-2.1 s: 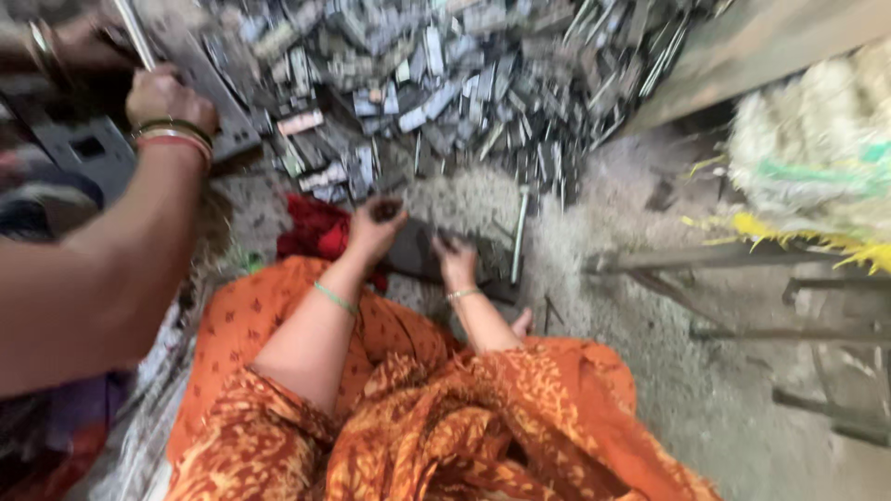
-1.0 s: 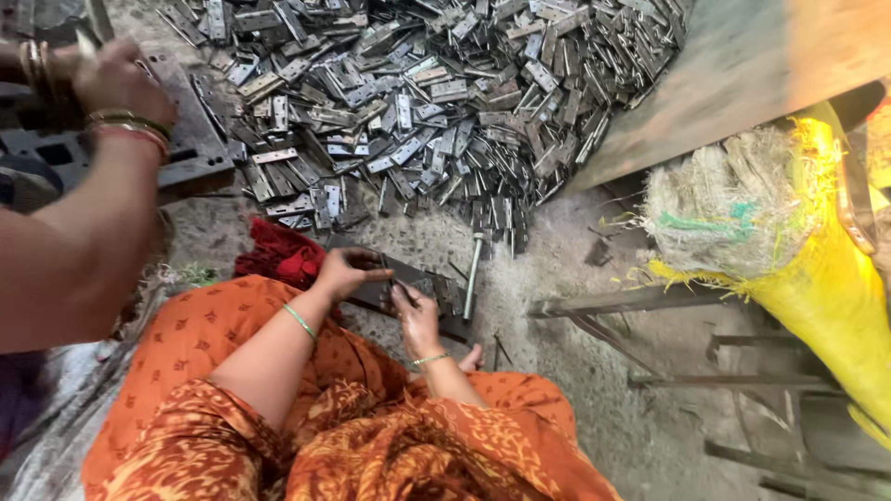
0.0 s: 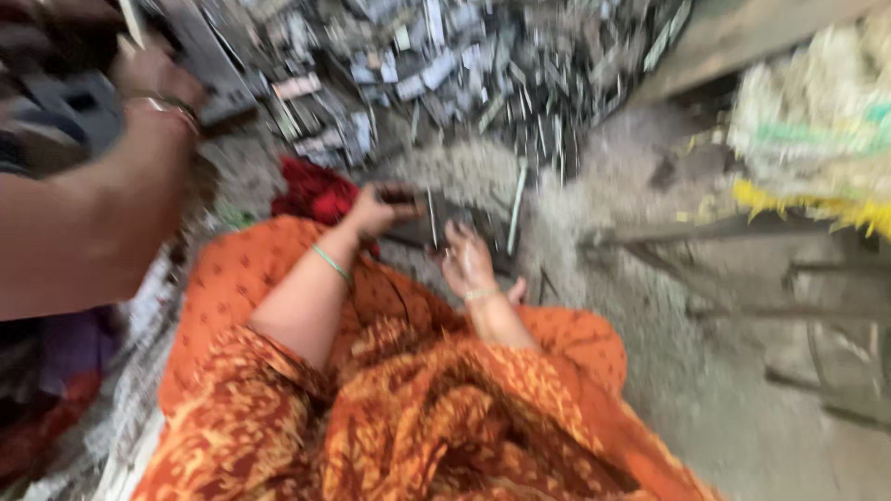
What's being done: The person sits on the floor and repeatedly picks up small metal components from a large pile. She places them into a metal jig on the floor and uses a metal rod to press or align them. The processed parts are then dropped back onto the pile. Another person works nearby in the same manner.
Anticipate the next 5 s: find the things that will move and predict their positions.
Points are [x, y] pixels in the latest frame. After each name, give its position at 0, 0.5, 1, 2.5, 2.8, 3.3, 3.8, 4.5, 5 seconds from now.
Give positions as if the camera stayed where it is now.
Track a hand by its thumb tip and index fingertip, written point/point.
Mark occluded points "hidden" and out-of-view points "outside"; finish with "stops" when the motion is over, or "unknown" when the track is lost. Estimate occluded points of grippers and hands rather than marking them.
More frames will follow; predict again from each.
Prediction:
steel hinge: [433, 221] [453, 228] [466, 238] [466, 238] [466, 238] hidden hidden hidden hidden
steel hinge: hidden hidden hidden [556, 172] [565, 179] [452, 165] [420, 215] [437, 201] [436, 191]
left hand: [421, 211]/[420, 198] [411, 214]/[406, 198] [404, 204]/[401, 194] [397, 210]/[396, 202] [395, 210]/[395, 204] [409, 192]/[406, 176] [423, 203]/[417, 183] [406, 186]/[401, 173] [405, 189]/[400, 177]
right hand: [451, 225]/[448, 225] [473, 232]/[464, 229] [502, 240]/[501, 234] [549, 186]/[561, 178] [562, 187]/[570, 175] [466, 181]/[463, 168] [430, 230]/[422, 216] [440, 206]/[431, 204] [432, 210]/[428, 205]

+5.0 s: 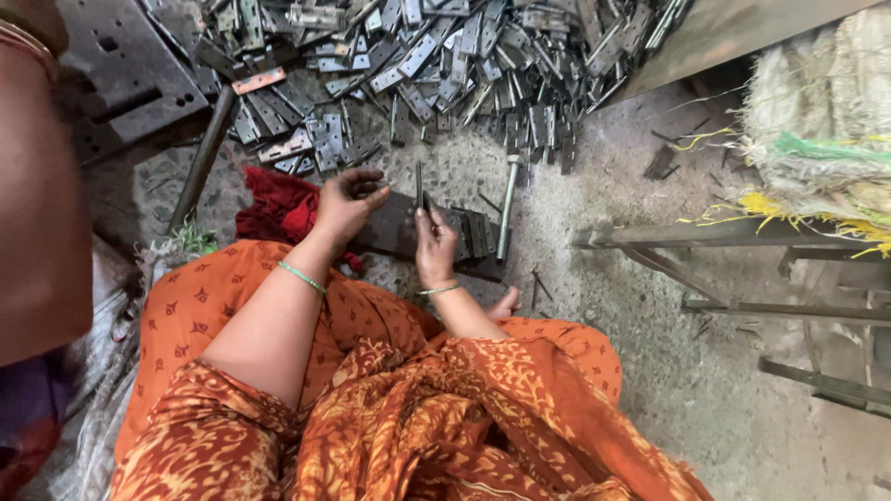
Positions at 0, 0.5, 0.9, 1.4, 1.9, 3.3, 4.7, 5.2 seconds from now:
steel hinge: [420, 191] [411, 218] [399, 231] [396, 213] [404, 227] [379, 222] hidden hidden
bunch of steel hinges: [473, 234] [473, 234] [473, 234] [473, 234] [473, 234] [459, 236] [394, 221] [396, 224]
left hand: [386, 191]/[380, 177] [387, 202]/[374, 184] [389, 217]/[376, 195] [393, 221]/[384, 195] [393, 227]/[393, 207] [376, 205]/[381, 202] [400, 211]/[402, 205] [390, 203]/[383, 206]
right hand: [416, 212]/[412, 206] [410, 217]/[404, 214] [391, 233]/[385, 220] [404, 232]/[399, 219] [417, 239]/[410, 228] [462, 242]/[479, 233] [453, 256]/[464, 233] [455, 236]/[450, 231]

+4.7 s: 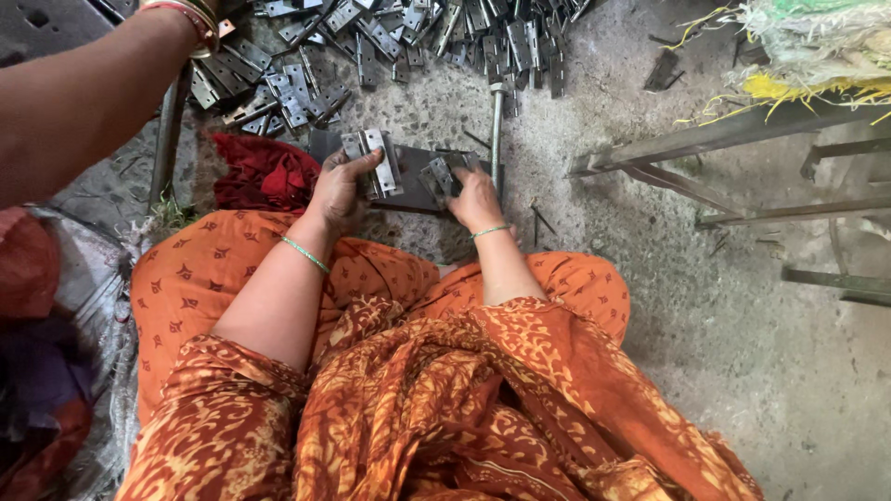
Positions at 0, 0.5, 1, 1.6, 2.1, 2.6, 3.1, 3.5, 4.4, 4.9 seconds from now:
bunch of steel hinges: [372, 163] [379, 169] [382, 164] [367, 164] [389, 175] [360, 157] [361, 162] [365, 163] [369, 161] [359, 153]
left hand: [378, 152]/[380, 146] [369, 149]/[364, 154] [360, 138]/[385, 137] [376, 152]/[369, 145] [386, 162]/[389, 148] [369, 151]/[389, 134] [376, 155]/[381, 150] [376, 154]/[383, 152] [396, 170]/[384, 143] [367, 139]/[378, 135]
right hand: [447, 199]/[455, 172] [442, 174]/[437, 169] [448, 198]/[459, 158] [459, 186]/[462, 169] [440, 165]/[438, 154] [445, 183]/[463, 159] [464, 177]/[486, 146] [463, 175]/[473, 156] [442, 188]/[454, 162] [458, 168]/[466, 168]

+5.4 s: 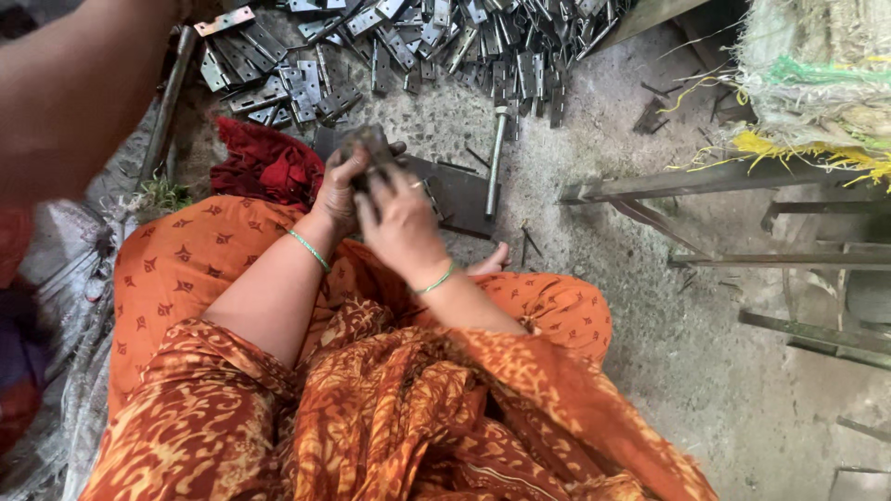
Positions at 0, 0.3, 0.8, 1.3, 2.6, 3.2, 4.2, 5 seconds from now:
long steel bolt: [496, 161] [496, 161] [496, 161] [496, 161] [496, 161] [496, 161] [496, 161] [489, 137]
bunch of steel hinges: [368, 156] [365, 156] [357, 156] [361, 156] [363, 166] [372, 166] [413, 184] [408, 186]
left hand: [365, 147]/[381, 140] [380, 151]/[371, 138] [354, 127]/[375, 129] [354, 132]/[377, 133] [382, 151]/[374, 148] [383, 156]/[380, 151] [427, 203]/[410, 166] [424, 202]/[411, 170]
right hand: [374, 189]/[380, 172] [427, 173]/[436, 162] [426, 212]/[451, 185] [438, 190]/[448, 185] [425, 203]/[443, 182] [400, 184]/[404, 161] [438, 190]/[436, 155] [482, 171]/[473, 186]

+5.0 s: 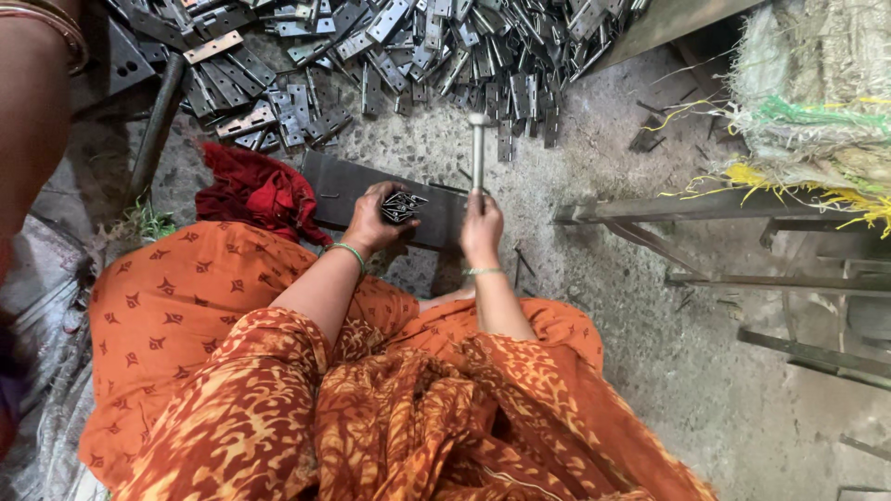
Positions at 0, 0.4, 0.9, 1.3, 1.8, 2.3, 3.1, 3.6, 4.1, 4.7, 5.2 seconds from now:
long steel bolt: [477, 164] [410, 198] [416, 197] [407, 213] [447, 182] stops
bunch of steel hinges: [400, 207] [397, 208] [399, 206] [399, 207] [404, 203] [378, 180] hidden hidden hidden hidden hidden
left hand: [415, 223]/[402, 190] [414, 222]/[402, 189] [418, 223]/[400, 187] [416, 222]/[402, 185] [423, 217]/[403, 184] [398, 176]/[387, 167] unknown
right hand: [474, 193]/[466, 207] [419, 233]/[421, 245] [419, 234]/[422, 242] [416, 233]/[420, 242] [452, 204]/[459, 218] [465, 183]/[480, 177] [448, 159]/[456, 156] unknown

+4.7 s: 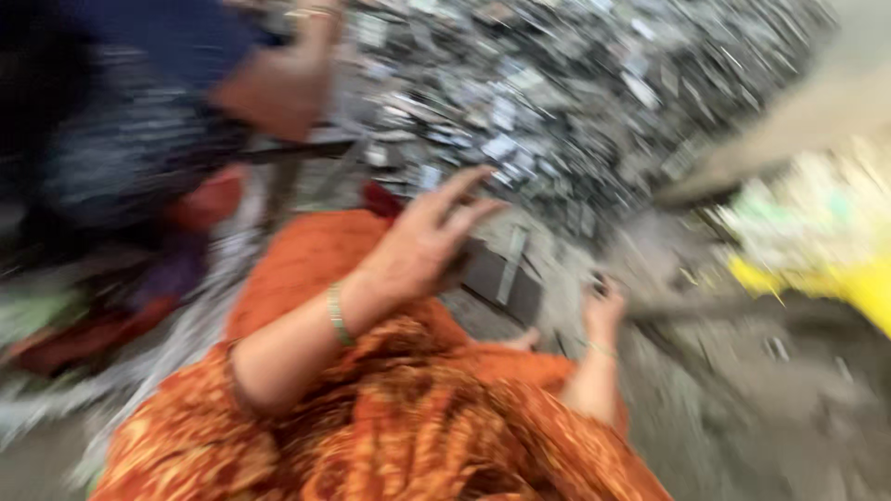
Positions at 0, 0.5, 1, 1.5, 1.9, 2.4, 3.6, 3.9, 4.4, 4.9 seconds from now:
steel hinge: hidden [563, 256] [561, 260] [557, 260] [536, 233] [500, 250] [464, 254] [467, 255] [474, 267] [458, 260]
left hand: [460, 252]/[494, 206] [462, 249]/[480, 208] [446, 255]/[450, 220] [440, 248]/[440, 220] [444, 247]/[442, 220] [445, 249]/[444, 223] [465, 255]/[462, 245] [467, 259]/[464, 248] stops
right hand: [587, 277]/[594, 264] [557, 286]/[568, 279] [552, 264]/[568, 260] [548, 266]/[561, 262] [539, 244]/[533, 242] [501, 258]/[494, 263] [469, 271]/[468, 264] [470, 271]/[467, 262] [487, 274]/[485, 268] [480, 270]/[476, 267]

